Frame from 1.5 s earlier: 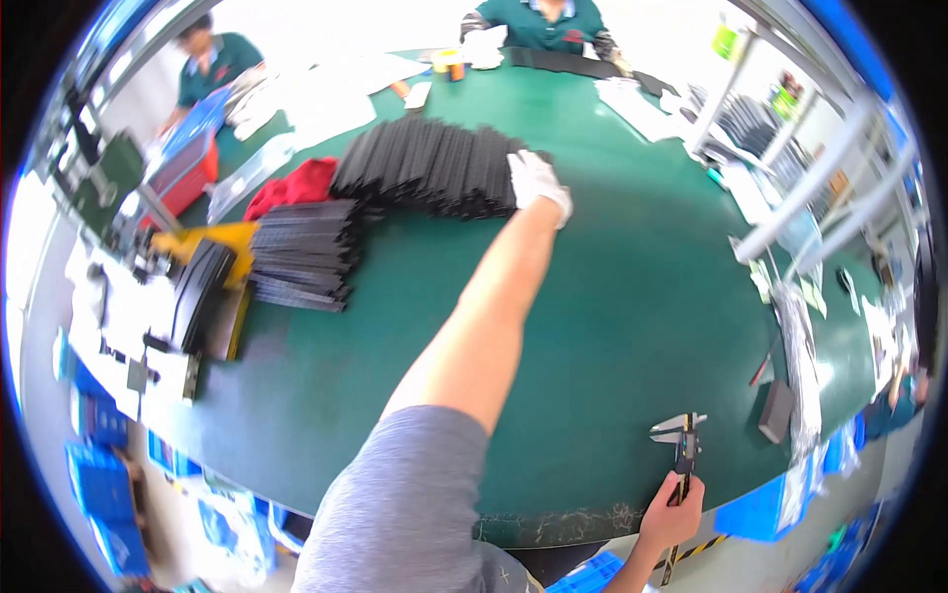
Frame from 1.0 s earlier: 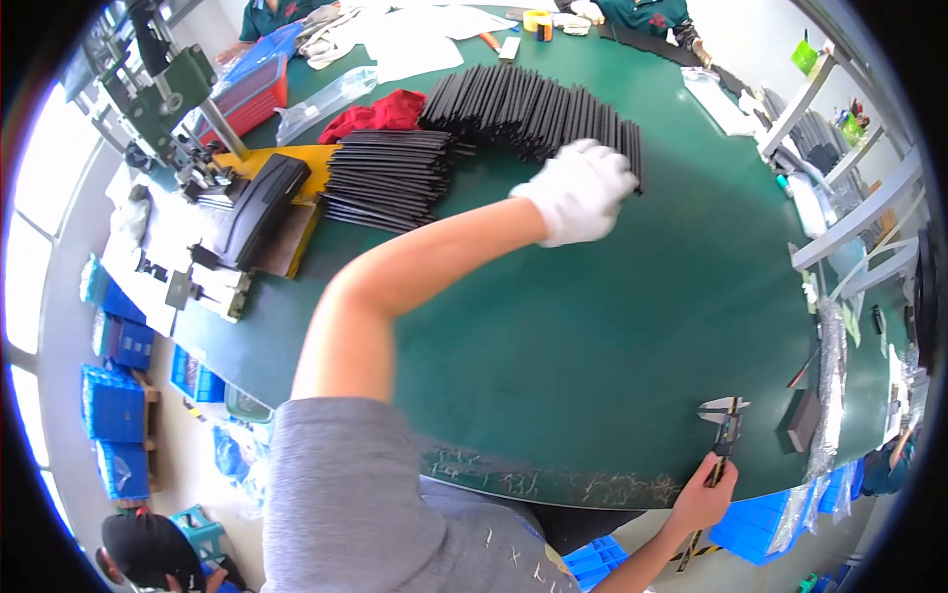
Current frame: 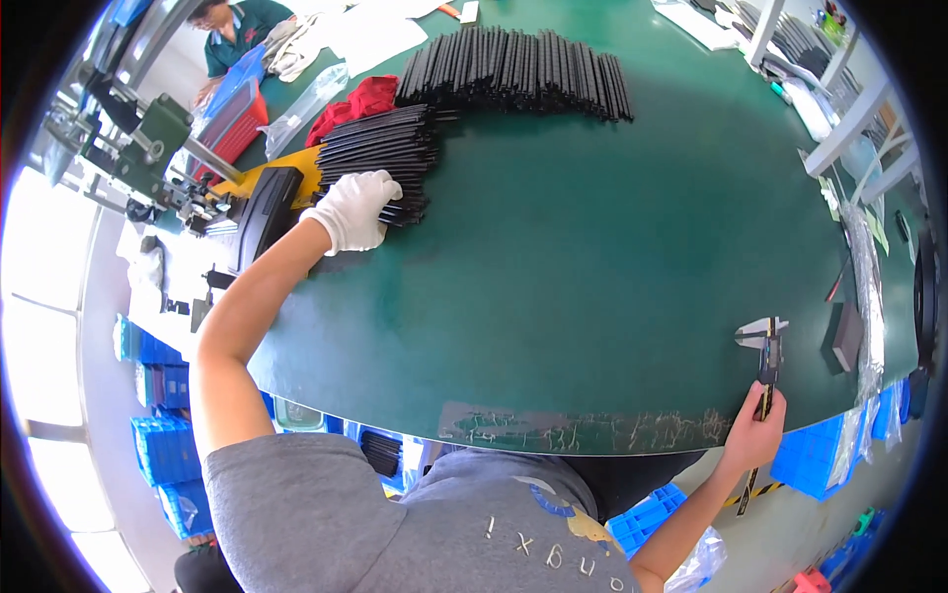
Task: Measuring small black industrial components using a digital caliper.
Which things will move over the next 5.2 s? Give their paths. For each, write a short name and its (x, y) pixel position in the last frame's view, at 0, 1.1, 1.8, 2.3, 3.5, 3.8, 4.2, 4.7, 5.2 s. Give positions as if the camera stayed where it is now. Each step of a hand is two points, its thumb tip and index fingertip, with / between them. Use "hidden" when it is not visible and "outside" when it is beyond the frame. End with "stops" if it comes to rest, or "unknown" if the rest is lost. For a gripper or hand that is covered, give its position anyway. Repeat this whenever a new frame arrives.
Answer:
digital caliper: (769, 359) (745, 321) (757, 367) (791, 399) (789, 380) (787, 381) (784, 383) (794, 389) (787, 381)
bundle of black rods: (385, 212) (606, 311) (651, 337) (713, 392) (683, 375) (682, 376) (678, 375) (679, 366) (676, 364)
left hand: (374, 221)/(393, 197) (644, 202)/(620, 203) (687, 357)/(677, 341) (725, 407)/(730, 393) (701, 394)/(730, 386) (695, 397)/(725, 395) (694, 400)/(722, 397) (705, 388)/(728, 377) (713, 388)/(735, 375)
right hand: (759, 383)/(768, 389) (730, 338)/(742, 353) (746, 384)/(762, 388) (772, 426)/(789, 430) (774, 426)/(801, 418) (773, 426)/(802, 419) (772, 427)/(804, 427) (775, 441)/(807, 427) (765, 430)/(797, 438)

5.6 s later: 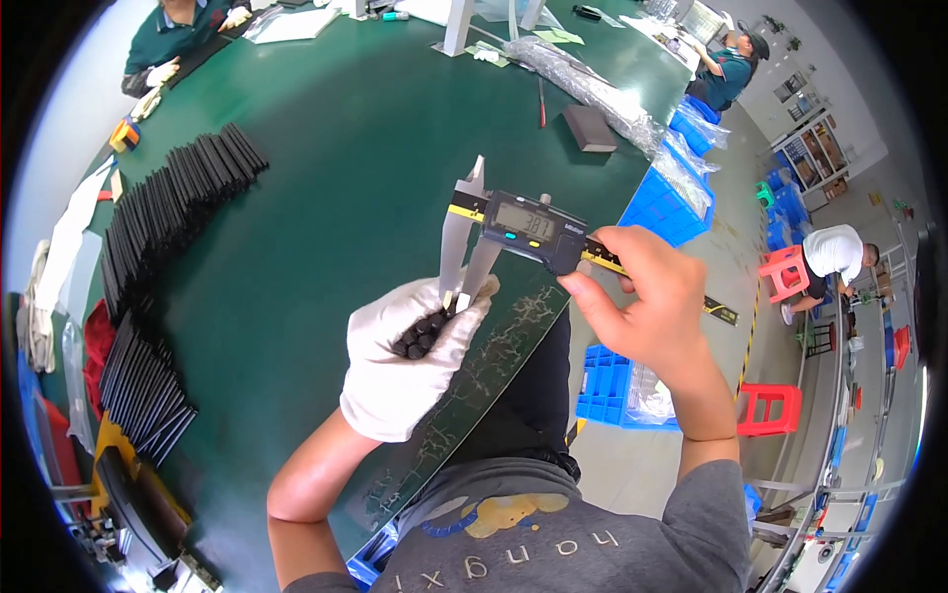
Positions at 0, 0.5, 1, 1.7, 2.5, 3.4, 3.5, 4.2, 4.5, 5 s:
digital caliper: (533, 231) (537, 232) (531, 235) (532, 237) (536, 243) (525, 233) (525, 235) (536, 249) (533, 252) (533, 243)
bundle of black rods: (425, 332) (433, 328) (432, 331) (440, 329) (447, 330) (473, 332) stops
left hand: (477, 308)/(481, 282) (484, 303)/(488, 277) (481, 302)/(488, 282) (488, 300)/(488, 277) (495, 313)/(503, 284) (507, 329)/(515, 295) (509, 333)/(518, 299) (509, 336)/(517, 305) (511, 335)/(519, 309) (510, 339)/(519, 313)
right hand: (564, 279)/(598, 247) (562, 285)/(594, 250) (562, 285)/(593, 249) (563, 288)/(608, 263) (565, 290)/(604, 263) (562, 274)/(592, 238) (563, 276)/(596, 241) (573, 288)/(597, 249) (567, 291)/(604, 253) (564, 284)/(590, 239)

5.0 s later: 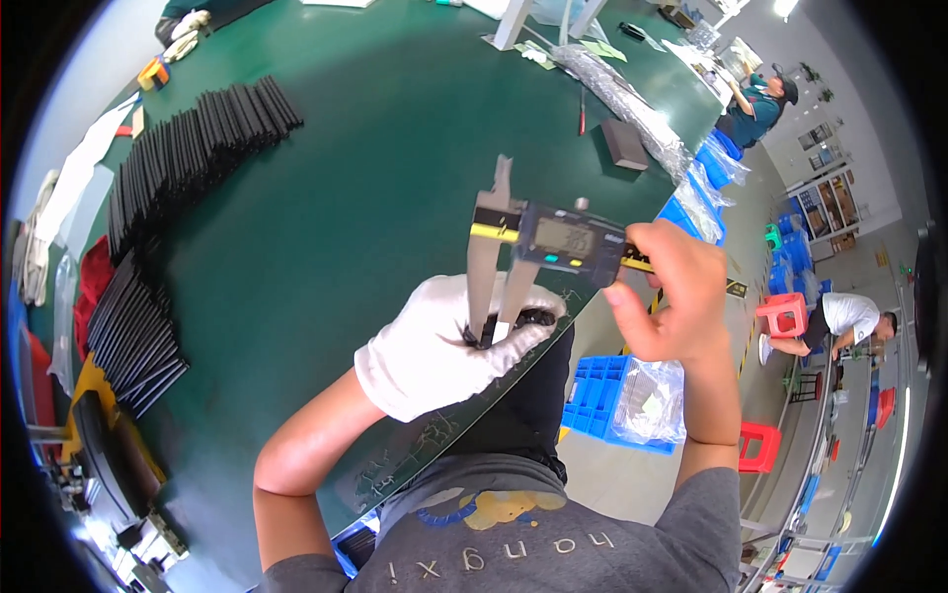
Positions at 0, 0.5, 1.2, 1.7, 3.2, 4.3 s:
digital caliper: (570, 243) (550, 233) (541, 224) (512, 232) (550, 302) (494, 219)
bundle of black rods: (507, 325) (512, 339) (508, 340) (490, 341) hidden hidden
left hand: (537, 333)/(549, 309) (534, 357)/(548, 335) (535, 366)/(550, 339) (519, 364)/(539, 336) (426, 203)/(445, 213) (465, 281)/(455, 230)
right hand: (594, 288)/(625, 248) (575, 267)/(613, 224) (564, 259)/(612, 205) (551, 259)/(594, 209) (486, 242)/(495, 245) (489, 271)/(524, 220)

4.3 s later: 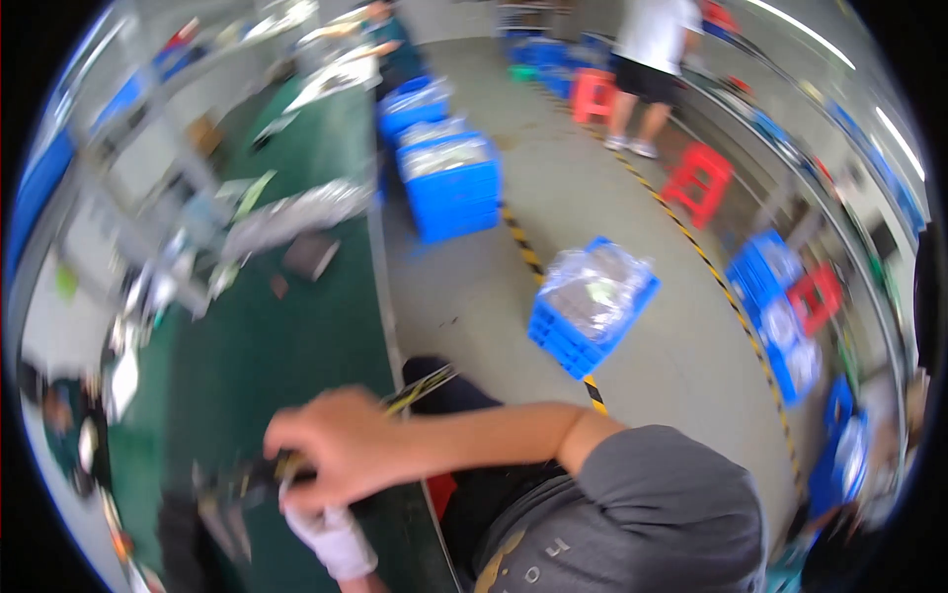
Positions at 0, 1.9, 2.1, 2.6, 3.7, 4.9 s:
digital caliper: (267, 474) (343, 393) (342, 393) (331, 398) (325, 397) (316, 397)
left hand: (329, 485)/(296, 463) (359, 480)/(336, 475) (364, 478)/(341, 472) (358, 479)/(337, 472) (362, 491)/(352, 467) (352, 471)/(329, 459)
right hand: (299, 497)/(282, 447) (385, 414)/(380, 375) (383, 410)/(386, 375) (376, 405)/(362, 367) (358, 407)/(344, 364) (355, 409)/(347, 370)

